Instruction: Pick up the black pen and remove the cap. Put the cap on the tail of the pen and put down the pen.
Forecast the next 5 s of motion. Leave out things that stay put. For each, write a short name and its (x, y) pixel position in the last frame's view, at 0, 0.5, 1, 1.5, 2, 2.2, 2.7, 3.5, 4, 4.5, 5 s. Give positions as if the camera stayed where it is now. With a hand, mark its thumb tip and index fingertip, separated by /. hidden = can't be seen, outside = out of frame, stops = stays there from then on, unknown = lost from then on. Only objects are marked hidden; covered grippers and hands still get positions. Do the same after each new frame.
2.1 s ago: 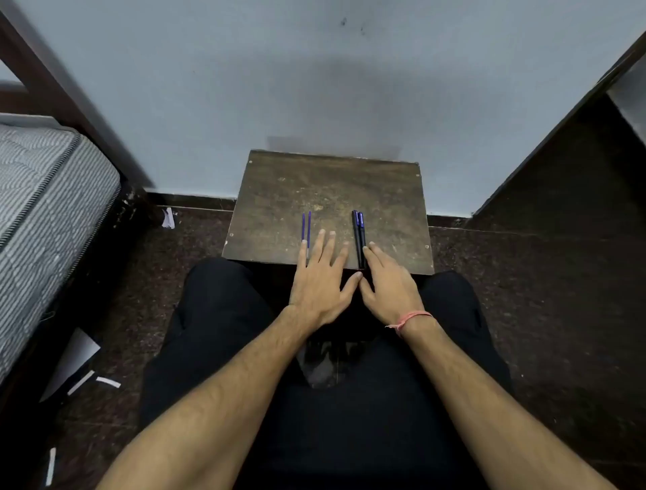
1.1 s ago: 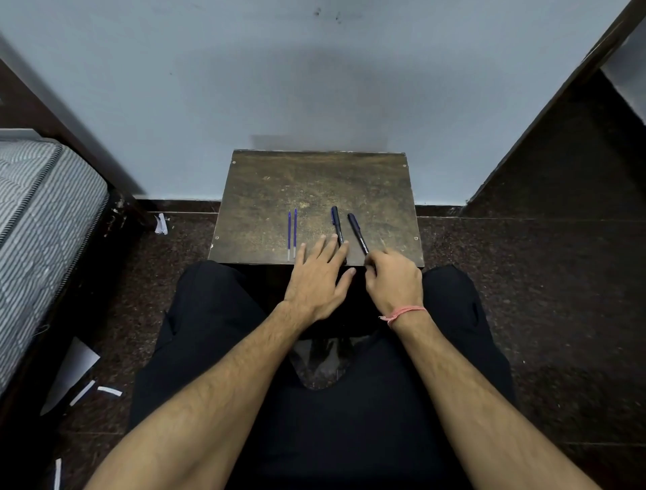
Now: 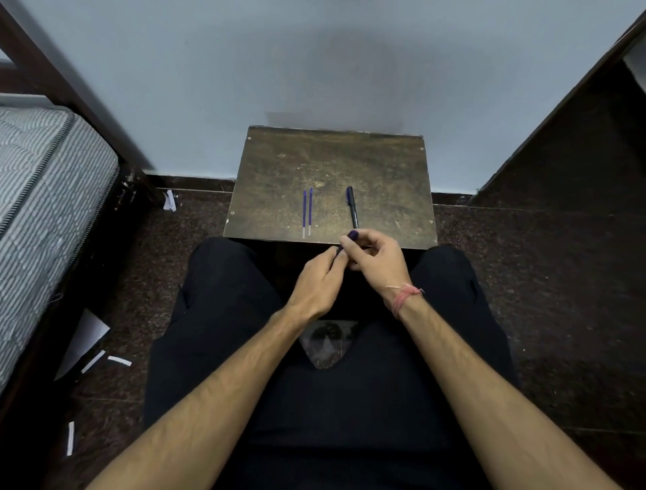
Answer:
black pen with blue tip: (340, 251) (348, 239) (339, 247) (340, 246) (337, 238) (346, 246) (352, 259) (353, 261) (352, 269) stops
dark pen cap with blue clip: (351, 236) (360, 226) (387, 207) (383, 194) stops
pen grip section with blue tip: hidden hidden (343, 240) (343, 241) (340, 232) (352, 231) (359, 242) (356, 227) (358, 224) (355, 227) (357, 231)
left hand: (343, 250)/(353, 259) (353, 236)/(335, 277) (333, 249)/(335, 272) (333, 251)/(336, 273) (335, 245)/(351, 257) (349, 249)/(361, 248) (353, 256)/(361, 264) (356, 248)/(369, 253) stops
right hand: (344, 240)/(345, 239) (354, 232)/(348, 231) (384, 208)/(393, 203) (378, 202)/(385, 192) (373, 203)/(370, 212) (345, 233)/(346, 234) (361, 231)/(351, 238) (359, 217)/(348, 218) (354, 227)/(353, 222) (365, 222)/(357, 207) (359, 227)/(353, 214)

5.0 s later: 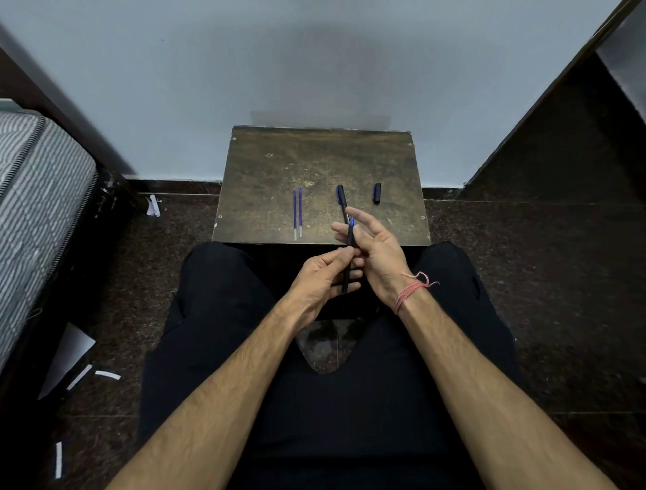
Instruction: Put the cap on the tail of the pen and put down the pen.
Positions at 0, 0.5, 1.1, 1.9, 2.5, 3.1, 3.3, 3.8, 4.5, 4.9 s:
black pen with blue tip: (346, 269) (346, 277) (342, 266) (327, 265) (327, 267) (332, 270) (334, 268) (335, 268) (335, 264) (313, 255)
pen grip section with blue tip: (350, 230) (362, 229) (381, 213) (379, 209) (381, 215) stops
blue ink refill: hidden hidden (354, 238) (339, 227) (341, 226) (392, 202) (411, 204) (396, 206) (388, 208) (381, 213)
left hand: (350, 251)/(362, 253) (353, 256)/(364, 259) (347, 250)/(358, 259) (334, 246)/(347, 248) (335, 243)/(349, 245) (331, 261)/(355, 250) (333, 260)/(354, 245) (333, 261)/(353, 246) (336, 255)/(344, 240) (314, 249)/(316, 233)
right hand: (352, 226)/(345, 213) (365, 226)/(362, 214) (383, 214)/(385, 206) (372, 209)/(381, 207) (337, 237)/(340, 233) (380, 216)/(378, 210) (402, 211)/(415, 209) (389, 223)/(397, 218) (391, 214)/(394, 214) (335, 243)/(324, 229)

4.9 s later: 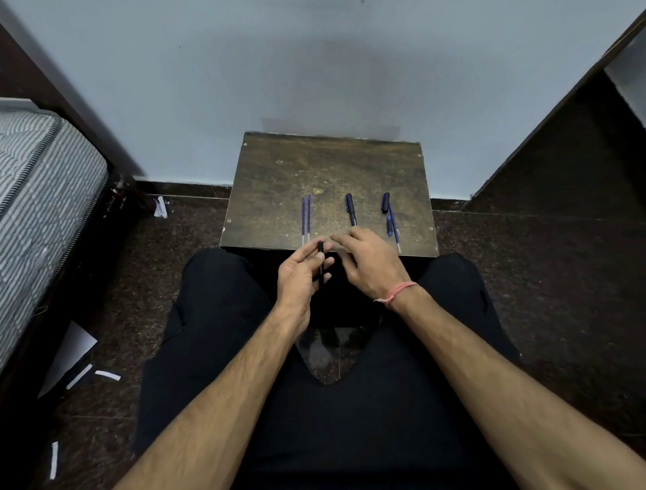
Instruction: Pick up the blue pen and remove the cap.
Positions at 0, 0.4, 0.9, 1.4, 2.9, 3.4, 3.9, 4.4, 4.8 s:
black pen with blue tip: (321, 263) (306, 263) (309, 263) (310, 263) (339, 260) (343, 263) stops
blue ink refill: (309, 218) (309, 214) (314, 213) (328, 218) (379, 222) (361, 222) (357, 247) (353, 239) (353, 241)
left hand: (322, 257)/(324, 240) (307, 257)/(313, 240) (308, 256)/(317, 238) (311, 256)/(317, 238) (343, 260)/(345, 244) (348, 264)/(350, 249) stops
right hand: (343, 252)/(333, 237) (322, 252)/(306, 227) (324, 246)/(313, 235) (327, 253)/(325, 243) (354, 240)/(350, 237) (350, 241)/(348, 233) (356, 235)/(355, 236) (401, 236)/(400, 225) (393, 238)/(394, 230)

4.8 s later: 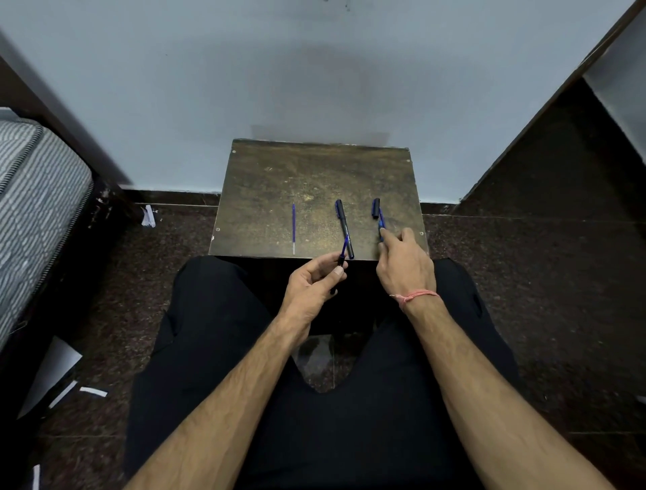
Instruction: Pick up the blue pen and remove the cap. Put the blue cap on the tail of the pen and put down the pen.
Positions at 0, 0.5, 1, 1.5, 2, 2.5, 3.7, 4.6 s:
pen grip section with blue tip: (382, 226) (381, 234) (380, 242) (373, 252) (377, 236) (368, 241) (349, 253) (355, 250)
blue ink refill: (344, 248) (348, 247) (346, 246) (347, 247) (354, 257) (353, 259) hidden hidden
left hand: (341, 270)/(341, 255) (345, 272)/(344, 256) (343, 273)/(342, 256) (344, 272)/(344, 256) (345, 279)/(347, 264) (345, 280)/(347, 266) (339, 276)/(343, 264) (347, 274)/(355, 263)
right hand: (384, 244)/(384, 236) (378, 248)/(384, 242) (379, 248)/(382, 248) (375, 262)/(374, 259) (372, 244)/(368, 234) (366, 246)/(360, 241) (342, 261)/(348, 259) (356, 242)/(352, 233)

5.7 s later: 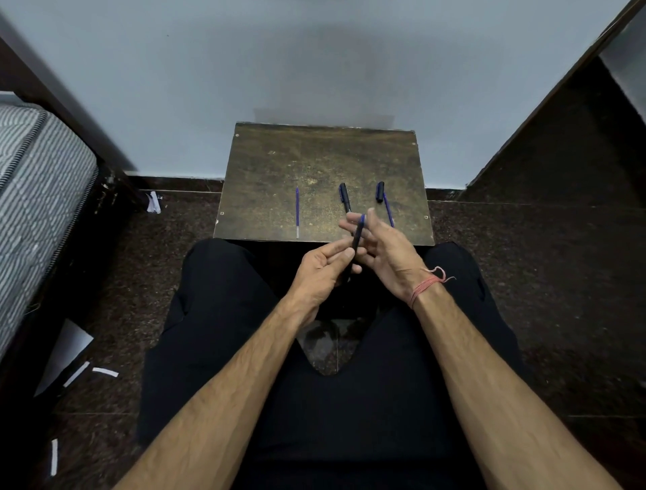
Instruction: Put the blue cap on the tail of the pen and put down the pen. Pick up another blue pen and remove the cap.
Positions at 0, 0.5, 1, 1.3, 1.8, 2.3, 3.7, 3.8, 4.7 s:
black pen with blue tip: (352, 254) (354, 258) (347, 256) (347, 251) (346, 249) (351, 252) (361, 251) (362, 251) (340, 214)
dark pen cap with blue clip: (381, 192) (381, 192) (381, 192) (380, 191) (375, 203) (376, 226) (372, 229) (373, 231) (340, 188)
left hand: (352, 252)/(359, 241) (355, 255)/(365, 257) (349, 252)/(355, 253) (350, 249)/(353, 249) (350, 247)/(352, 247) (352, 259)/(354, 253) (353, 264)/(359, 259) (354, 266)/(360, 261) (347, 251)/(346, 248)
right hand: (363, 215)/(346, 222) (356, 229)/(349, 229) (367, 212)/(361, 218) (379, 205)/(380, 188) (368, 210)/(367, 205) (377, 233)/(384, 222) (368, 236)/(364, 235) (367, 237)/(362, 236) (333, 220)/(347, 205)

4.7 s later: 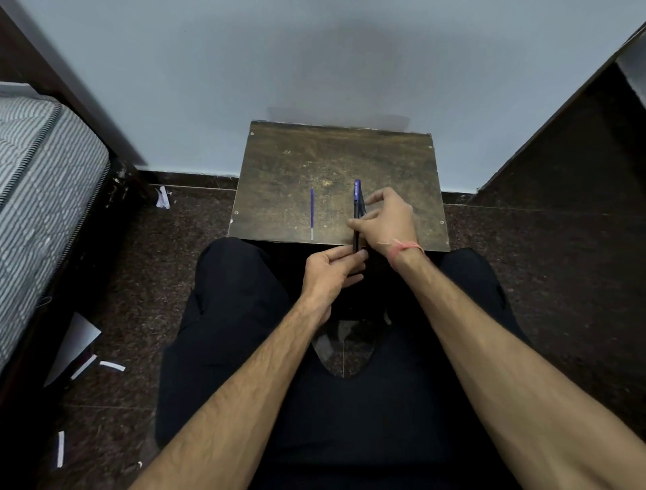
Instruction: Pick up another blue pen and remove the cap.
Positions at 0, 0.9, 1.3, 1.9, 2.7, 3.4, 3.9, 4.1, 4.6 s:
dark pen cap with blue clip: (357, 191) (345, 194) stops
black pen with white lettering: (363, 209) (363, 209) (368, 212) (363, 259) (370, 252) (352, 245) (351, 236) stops
dark pen cap with blue clip: (359, 194) (359, 194) (361, 199) (353, 237) (369, 239) (377, 218) (363, 192) stops
left hand: (363, 255)/(361, 252) (346, 241)/(349, 243) (347, 242)/(348, 246) (354, 245)/(363, 248) (368, 241)/(372, 265) (345, 244)/(366, 248) (351, 239)/(369, 236) (350, 239)/(367, 233) (347, 248)/(366, 237)
right hand: (349, 223)/(364, 208) (349, 215)/(350, 210) (373, 227)/(373, 218) (359, 285)/(363, 272) (371, 239)/(361, 241) (382, 217)/(383, 213) (363, 190)/(364, 182) (361, 188)/(360, 181) (376, 189)/(375, 187)

